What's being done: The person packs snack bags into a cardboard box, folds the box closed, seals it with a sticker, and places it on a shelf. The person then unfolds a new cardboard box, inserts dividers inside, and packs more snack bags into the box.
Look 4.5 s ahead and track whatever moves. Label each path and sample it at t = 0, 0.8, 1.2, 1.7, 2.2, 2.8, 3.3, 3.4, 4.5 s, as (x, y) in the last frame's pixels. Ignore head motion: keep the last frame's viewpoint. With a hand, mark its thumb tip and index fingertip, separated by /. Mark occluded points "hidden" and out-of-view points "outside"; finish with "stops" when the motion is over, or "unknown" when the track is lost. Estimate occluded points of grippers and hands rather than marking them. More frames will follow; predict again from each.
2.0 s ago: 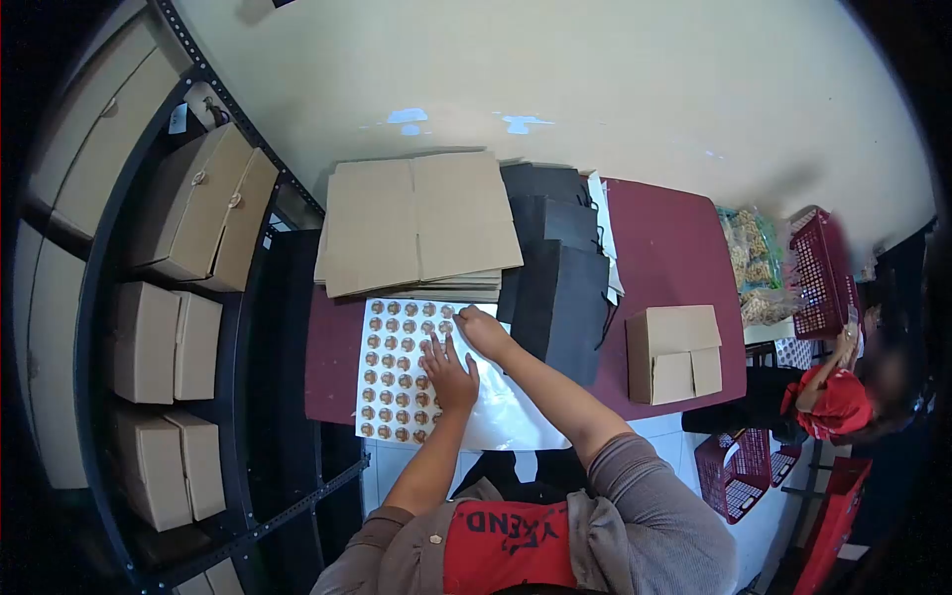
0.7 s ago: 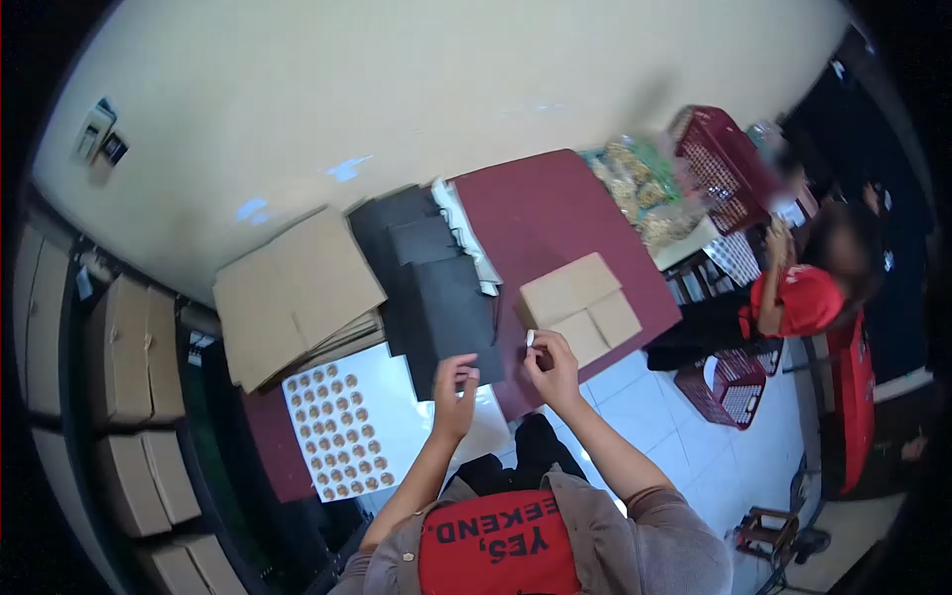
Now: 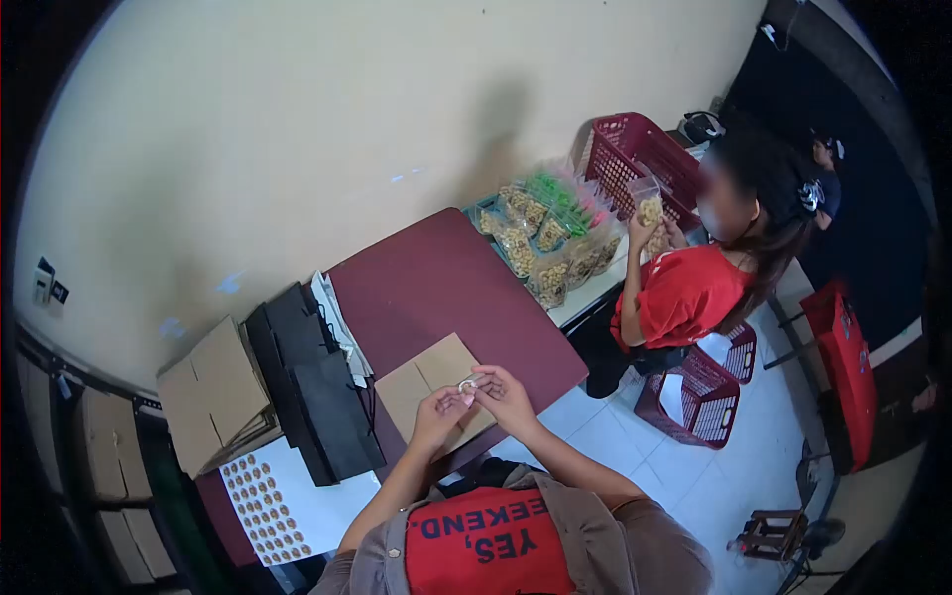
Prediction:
round printed sticker: (467, 387) (449, 379) (435, 389) (436, 385) (436, 398) stops
left hand: (465, 397)/(469, 393) (432, 392)/(421, 377) (437, 397)/(429, 383) (431, 395)/(427, 379) (426, 406)/(412, 388) (428, 398)/(412, 389) (430, 399)/(415, 390) (429, 400)/(415, 390) (438, 399)/(403, 386)
right hand: (474, 390)/(471, 377) (459, 376)/(457, 376) (446, 388)/(442, 387) (446, 383)/(442, 385) (437, 392)/(446, 399) (433, 395)/(444, 398) (443, 394)/(448, 364) (445, 391)/(441, 337) (444, 391)/(456, 332)

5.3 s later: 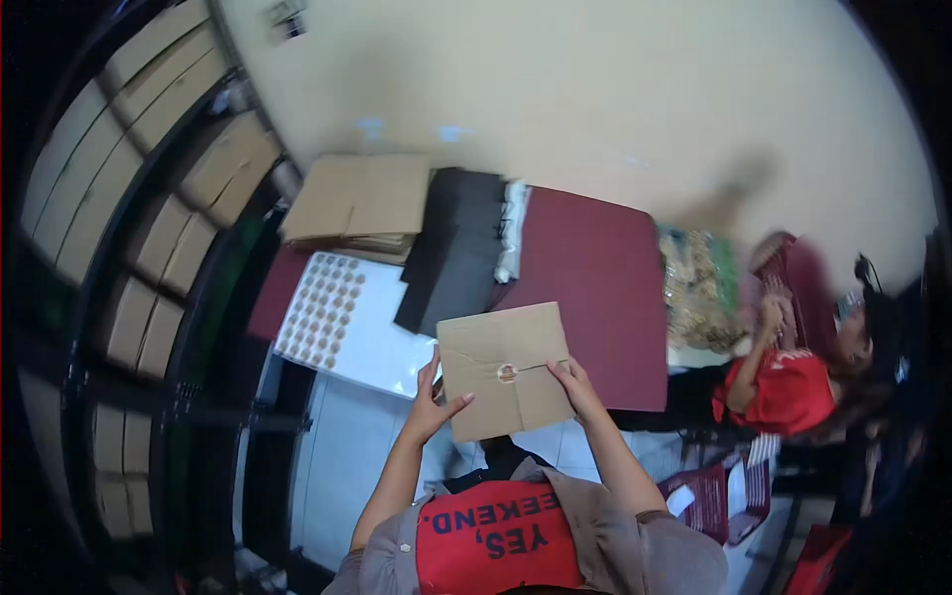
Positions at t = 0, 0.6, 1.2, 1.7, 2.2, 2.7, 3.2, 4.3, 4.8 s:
round printed sticker: (507, 373) (233, 524) (167, 528) (138, 564) (139, 575) (128, 564) (121, 560) (121, 560) hidden
closed cardboard box with interlocked flaps: (506, 372) (256, 506) (188, 518) (156, 563) (158, 572) (143, 559) stops
left hand: (471, 398)/(433, 349) (257, 551)/(240, 537) (212, 567)/(191, 570) outside outside (148, 570)/(141, 574) (127, 545)/(118, 541) (117, 532)/(119, 525) (130, 529)/(122, 535)
right hand: (548, 364)/(548, 352) (282, 510)/(258, 464) (193, 496)/(184, 475) (163, 558)/(149, 540) (163, 565)/(146, 547) (145, 554)/(132, 542) (132, 504)/(126, 493) (120, 488)/(117, 473) (133, 496)/(120, 473)

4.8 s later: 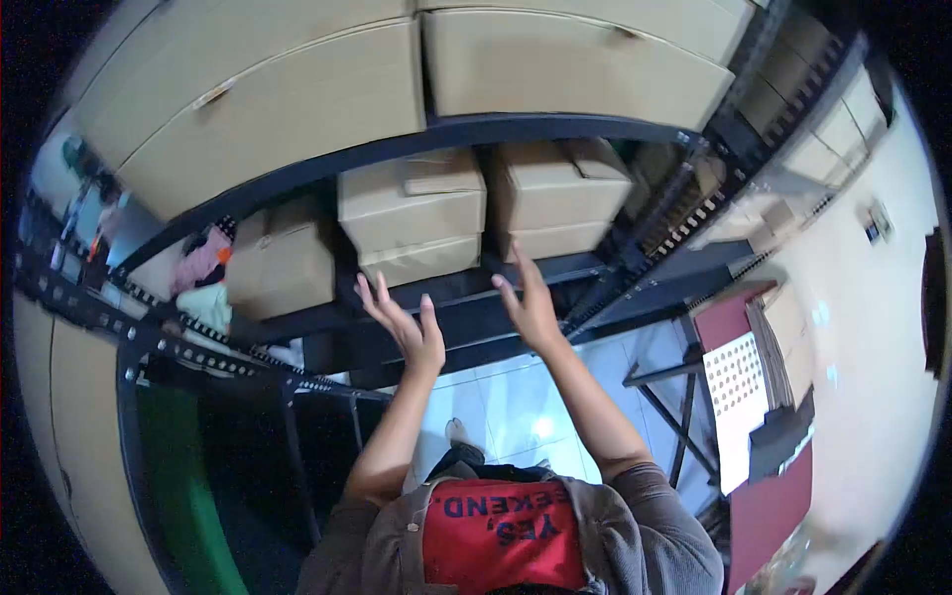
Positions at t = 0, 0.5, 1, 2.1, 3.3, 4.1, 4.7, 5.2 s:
foldable brown cardboard box: (788, 339) (788, 339) (788, 339) (834, 402) (812, 537) (814, 525) stops
left hand: (425, 295)/(378, 272) (706, 421)/(715, 389) (766, 336)/(772, 325) (815, 374)/(809, 358) (788, 548)/(798, 534) (820, 520)/(817, 509) (821, 521)/(819, 508) (829, 515)/(833, 513)
right hand: (498, 281)/(520, 242) (743, 457)/(759, 453) (773, 465)/(776, 465) (815, 469)/(816, 467) (818, 535)/(821, 532) (819, 527)/(825, 520) stops

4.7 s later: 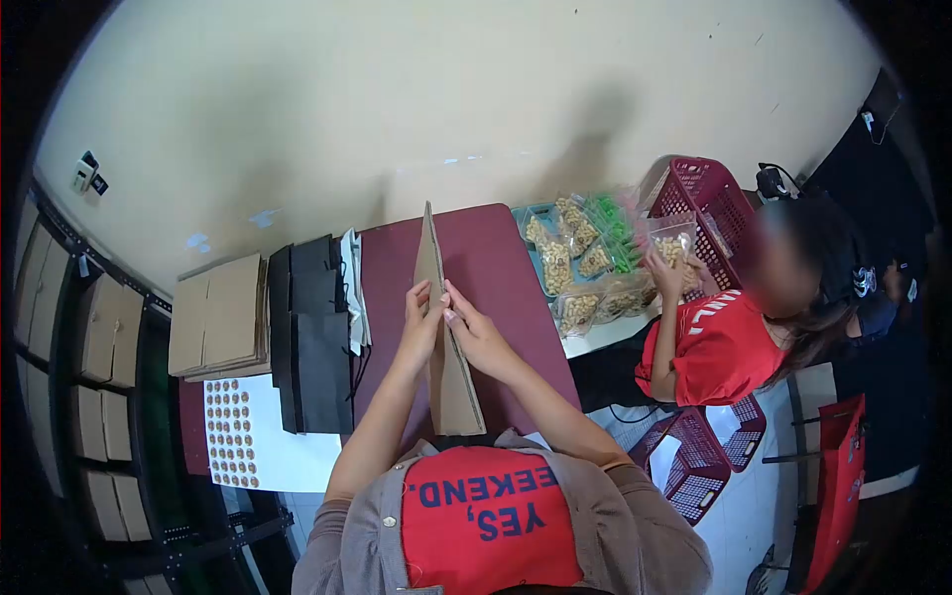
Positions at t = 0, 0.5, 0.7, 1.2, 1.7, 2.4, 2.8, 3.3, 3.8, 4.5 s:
foldable brown cardboard box: (443, 327) (427, 334) (439, 332) (451, 319) (455, 318) (445, 337) (459, 342) (452, 348) stops
left hand: (441, 295)/(427, 282) (400, 311)/(411, 287) (388, 315)/(400, 310) (366, 325)/(372, 312) (354, 316)/(362, 311) (398, 375)/(350, 345) (410, 381)/(392, 323) (470, 379)/(461, 340) (435, 371)/(426, 337) (423, 373)/(424, 347)
right hand: (449, 313)/(449, 282) (461, 317)/(448, 288) (494, 310)/(484, 295) (536, 299)/(532, 292) (558, 289)/(558, 292) (535, 322)/(541, 281) (521, 355)/(524, 296) (486, 383)/(474, 336) (498, 363)/(477, 340) (492, 364)/(497, 327)

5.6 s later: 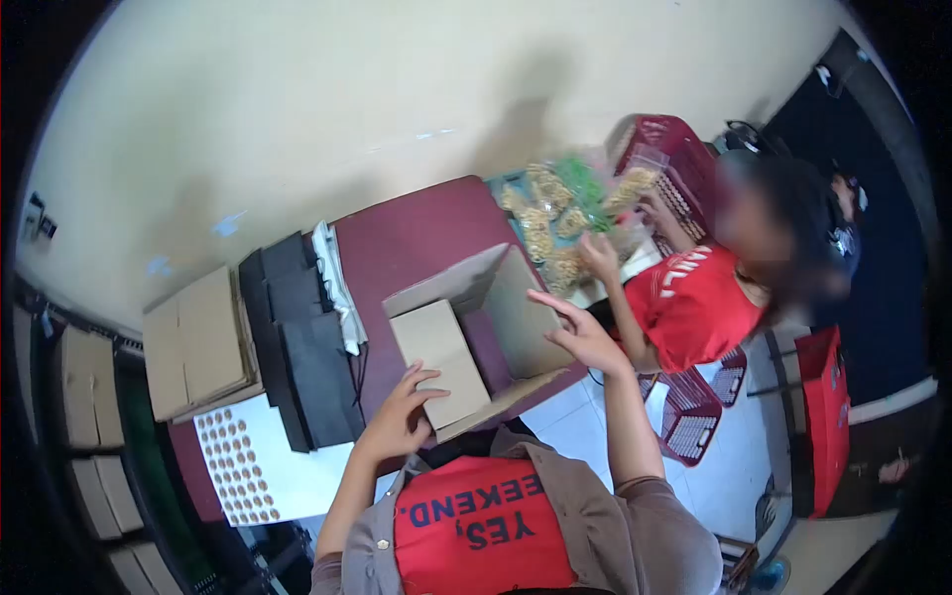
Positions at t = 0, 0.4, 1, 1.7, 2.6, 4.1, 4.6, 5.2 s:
foldable brown cardboard box: (479, 339) (469, 332) (465, 312) (458, 302) (461, 320) stops
left hand: (441, 423)/(448, 399) (451, 417)/(448, 399) (419, 341)/(391, 303) (399, 296)/(402, 283) (472, 329)/(461, 291) (416, 297)/(419, 265) (444, 330)/(454, 312) (497, 306)/(479, 259)
right hand: (555, 339)/(532, 298) (546, 338)/(528, 293) (530, 334)/(520, 290) (452, 360)/(473, 345) (500, 280)/(500, 236) (504, 335)/(554, 282) (500, 302)/(511, 261) (505, 291)/(486, 234)

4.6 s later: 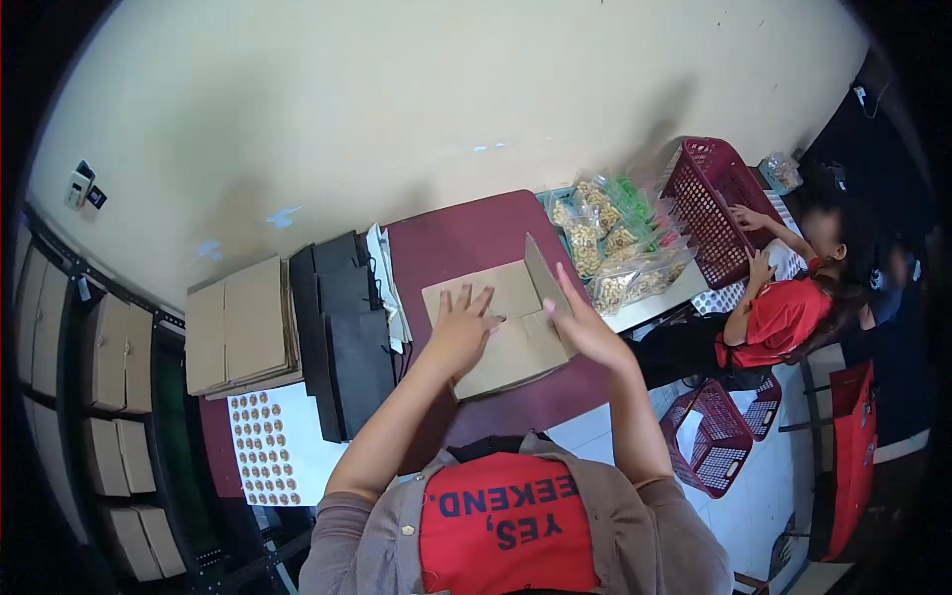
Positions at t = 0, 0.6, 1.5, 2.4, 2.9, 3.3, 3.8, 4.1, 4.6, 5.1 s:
foldable brown cardboard box: (498, 323) (500, 321) (528, 311) (524, 310) (519, 306) (517, 304) (514, 306) (513, 305) (512, 306) (501, 311)
left hand: (489, 332)/(500, 315) (542, 313)/(527, 267) (540, 285)/(538, 270) (536, 275)/(532, 268) (525, 281)/(529, 260) (526, 264)/(526, 257) (520, 264)/(520, 257) (521, 265)/(521, 257) (518, 270)/(523, 258) (509, 289)/(510, 270)
right hand: (546, 306)/(558, 270) (551, 297)/(536, 242) (565, 260)/(537, 234) (558, 253)/(546, 243) (556, 261)/(548, 255) (558, 266)/(549, 264) (559, 272)/(543, 271) (558, 274)/(544, 270) (557, 280)/(546, 279) (532, 302)/(533, 303)

